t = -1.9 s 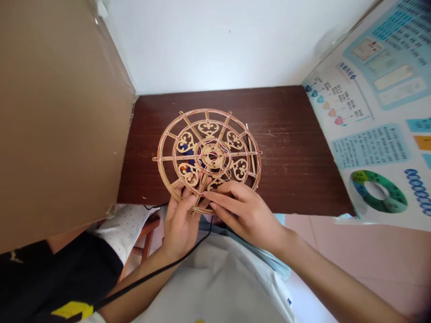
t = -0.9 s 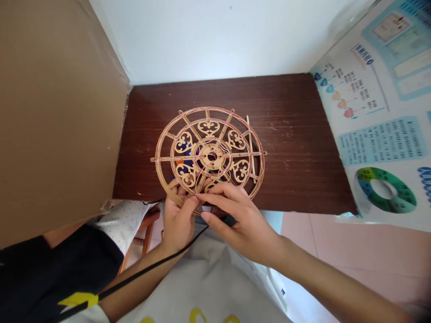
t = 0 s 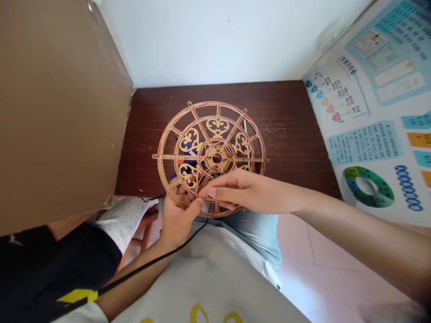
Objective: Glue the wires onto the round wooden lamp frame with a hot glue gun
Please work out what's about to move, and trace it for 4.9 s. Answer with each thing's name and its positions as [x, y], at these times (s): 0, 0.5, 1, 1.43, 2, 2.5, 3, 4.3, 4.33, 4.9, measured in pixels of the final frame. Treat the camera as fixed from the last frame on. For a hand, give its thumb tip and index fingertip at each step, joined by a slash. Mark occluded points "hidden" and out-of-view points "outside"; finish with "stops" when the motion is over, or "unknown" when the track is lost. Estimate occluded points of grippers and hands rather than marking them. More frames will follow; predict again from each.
round wooden lamp frame with wires: [215, 158] [214, 160] [213, 167] [218, 171] [231, 183] [234, 182] [239, 188] [244, 201] [243, 201] [240, 197]
left hand: [206, 194]/[188, 171] [203, 196]/[187, 174] [198, 201]/[188, 185] [204, 207]/[192, 185] [209, 218]/[200, 194] [209, 223]/[200, 196] stops
right hand: [203, 192]/[209, 213] [212, 185]/[202, 199] [209, 200]/[197, 199] [208, 207]/[199, 206] [210, 219]/[206, 221] [216, 211]/[205, 208] [214, 224]/[205, 225] [233, 221]/[217, 219] [234, 222]/[217, 219] [233, 225]/[216, 223]

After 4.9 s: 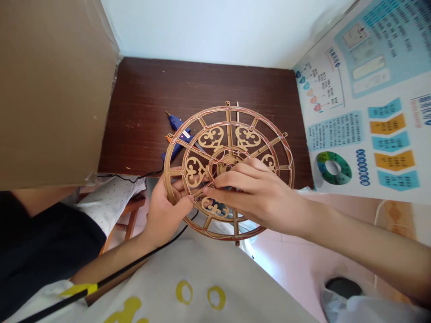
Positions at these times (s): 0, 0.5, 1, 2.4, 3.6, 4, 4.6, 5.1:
left hand: [201, 196]/[189, 173] [201, 195]/[190, 174] [201, 192]/[188, 174] [202, 188]/[181, 172] [201, 187]/[178, 173] stops
right hand: [222, 193]/[206, 194] [212, 208]/[203, 199] [213, 210]/[201, 198] [214, 207]/[204, 193] [236, 191]/[217, 187] [232, 194]/[215, 189] [231, 194]/[221, 185] [239, 183]/[233, 181]

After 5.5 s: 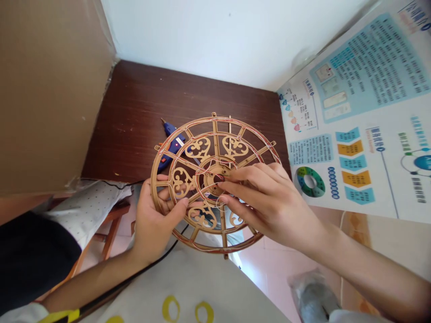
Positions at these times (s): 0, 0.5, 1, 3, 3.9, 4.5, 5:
round wooden lamp frame with wires: [218, 180] [212, 177] [172, 121] [174, 110] stops
blue hot glue gun: [172, 144] [172, 144] [172, 144] [217, 182] [190, 171] [184, 171] [183, 171]
left hand: [189, 196]/[168, 181] [186, 191]/[165, 179] [125, 133]/[132, 132] [153, 129]/[140, 121] [155, 135]/[138, 117] [156, 135]/[135, 120] [156, 135]/[135, 121]
right hand: [222, 196]/[220, 189] [212, 198]/[206, 180] [264, 196]/[240, 200] [195, 178]/[194, 161] [178, 164]/[177, 164] [174, 162]/[175, 170] [173, 162]/[177, 173]

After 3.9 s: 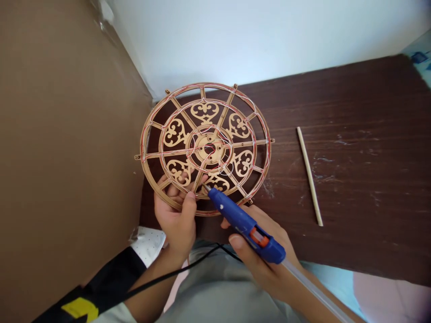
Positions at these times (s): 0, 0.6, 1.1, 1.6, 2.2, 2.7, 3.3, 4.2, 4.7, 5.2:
round wooden lamp frame with wires: [208, 149] [210, 149] [210, 150] [210, 150] [210, 150] [210, 150] [210, 151] [206, 161] [213, 163] [218, 170]
blue hot glue gun: [245, 226] [237, 224] [236, 224] [236, 223] [236, 223] [236, 221] [247, 221] [242, 244] [213, 261] [209, 238]
left hand: [194, 188]/[174, 172] [195, 187]/[172, 173] [195, 188]/[172, 175] [195, 187]/[173, 173] [194, 187]/[173, 177] [195, 188]/[173, 176] [195, 188]/[172, 175] [169, 188]/[176, 174] [172, 187]/[179, 175] [168, 191]/[179, 180]
right hand: [228, 232]/[227, 229] [222, 228]/[225, 234] [221, 227]/[229, 238] [222, 224]/[232, 238] [222, 225]/[232, 241] [223, 222]/[234, 238] [229, 224]/[230, 231] [239, 294]/[210, 226] [197, 273]/[197, 235] [202, 300]/[192, 216]

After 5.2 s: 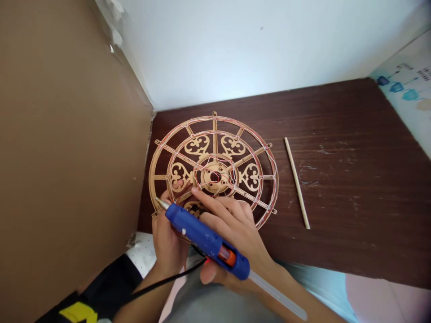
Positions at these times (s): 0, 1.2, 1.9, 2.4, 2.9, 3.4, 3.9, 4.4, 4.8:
round wooden lamp frame with wires: [214, 176] [215, 179] [205, 171] stops
blue hot glue gun: [205, 240] [205, 241] [237, 234] [224, 230] stops
left hand: [167, 195]/[177, 185] [190, 197]/[165, 180] [182, 189]/[155, 183] [180, 193]/[150, 186] stops
right hand: [199, 295]/[190, 219] [188, 275]/[192, 221] [222, 256]/[211, 227] [215, 245]/[210, 234] [214, 238]/[212, 235] [213, 234]/[214, 238] [213, 236]/[217, 243] stops

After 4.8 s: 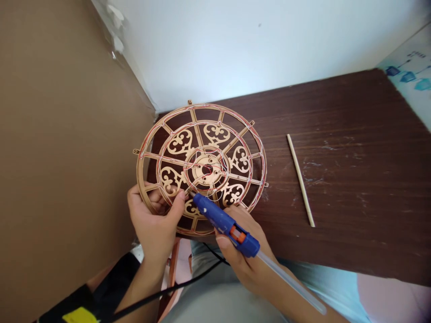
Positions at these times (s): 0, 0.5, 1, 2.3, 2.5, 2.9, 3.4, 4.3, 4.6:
round wooden lamp frame with wires: [205, 170] [203, 173] [203, 173] [206, 173] [210, 175] [213, 176] [213, 177] [203, 170] [203, 170]
blue hot glue gun: [226, 226] [250, 226] [235, 220] [239, 227] [226, 252] [229, 251] [228, 251] [249, 224] [237, 226]
left hand: [183, 191]/[153, 187] [182, 190]/[154, 185] [183, 191]/[154, 187] [184, 194]/[156, 186] [186, 197]/[158, 187] [188, 201]/[157, 190] [187, 201]/[157, 190] [181, 195]/[150, 189] [182, 194]/[150, 189]
right hand: [216, 232]/[221, 240] [238, 240]/[221, 216] [223, 224]/[220, 231] [231, 246]/[215, 218] [226, 298]/[204, 228] [221, 287]/[199, 231] [217, 278]/[202, 230] [235, 237]/[223, 220] [222, 233]/[218, 229]

